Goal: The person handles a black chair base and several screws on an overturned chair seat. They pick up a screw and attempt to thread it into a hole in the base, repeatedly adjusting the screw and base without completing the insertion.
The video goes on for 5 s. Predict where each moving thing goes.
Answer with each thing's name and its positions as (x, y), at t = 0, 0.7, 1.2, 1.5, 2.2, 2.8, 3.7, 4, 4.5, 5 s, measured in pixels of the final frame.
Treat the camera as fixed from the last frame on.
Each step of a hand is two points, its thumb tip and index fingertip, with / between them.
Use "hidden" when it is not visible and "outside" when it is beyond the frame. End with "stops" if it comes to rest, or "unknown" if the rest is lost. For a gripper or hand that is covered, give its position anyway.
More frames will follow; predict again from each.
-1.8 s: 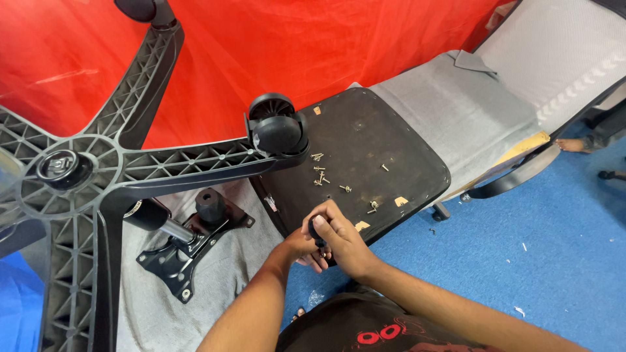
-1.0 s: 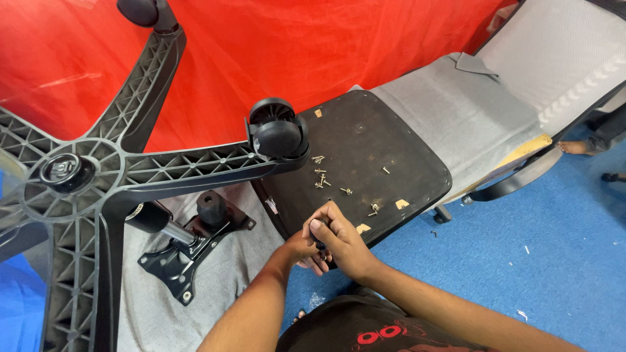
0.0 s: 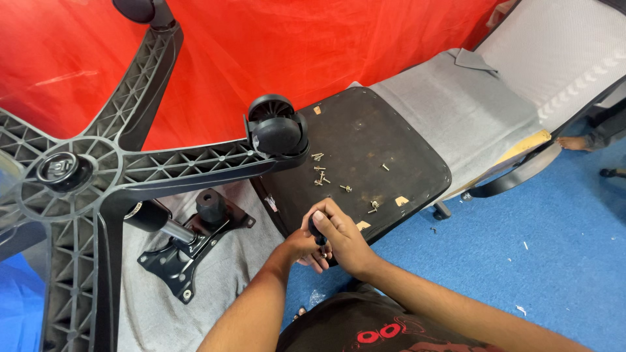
right hand: (317, 213)/(310, 223) (322, 213)/(305, 227) (317, 218)/(311, 225) (330, 212)/(308, 227) (331, 213)/(312, 221) (328, 216)/(310, 223) (317, 217)/(310, 223) (328, 212)/(307, 225) (323, 211)/(309, 225) (319, 216)/(310, 223)

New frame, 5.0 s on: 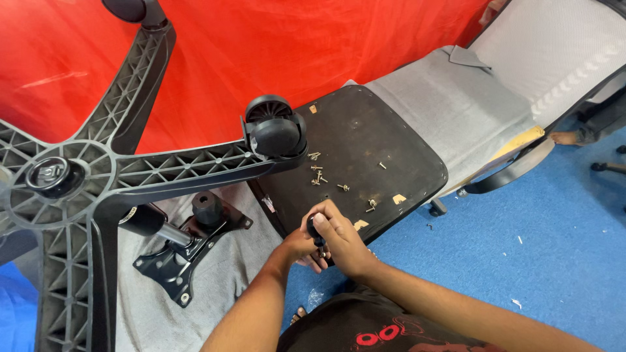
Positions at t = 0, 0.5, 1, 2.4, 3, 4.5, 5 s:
black-handled screwdriver: (315, 233) (316, 232) (319, 232) (317, 236) (329, 222) (330, 228) (336, 236)
left hand: (327, 237)/(328, 251) (322, 233)/(327, 224) (322, 237)/(322, 224) (324, 239)/(325, 212) (313, 256)/(310, 240) (311, 249)/(321, 257) (317, 248)/(325, 257)
right hand: (319, 216)/(309, 223) (316, 219)/(312, 221) (327, 214)/(311, 223) (313, 220)/(312, 221) (325, 219)/(323, 224) (344, 207)/(321, 220) (350, 213)/(333, 223)

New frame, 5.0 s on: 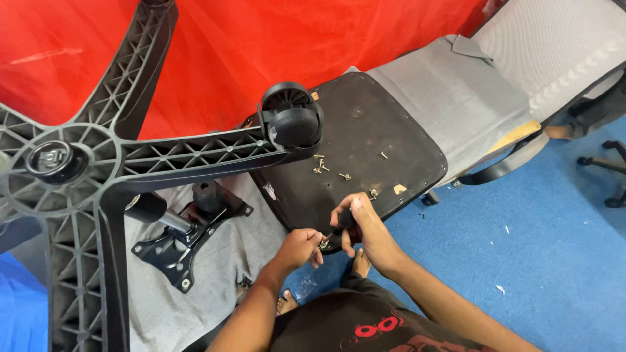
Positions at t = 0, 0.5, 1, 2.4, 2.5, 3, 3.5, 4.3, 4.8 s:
right hand: (359, 199)/(341, 209) (349, 197)/(332, 210) (345, 211)/(333, 215) (346, 209)/(338, 214) (346, 209)/(335, 217) (363, 209)/(338, 216) (349, 207)/(330, 211) stops

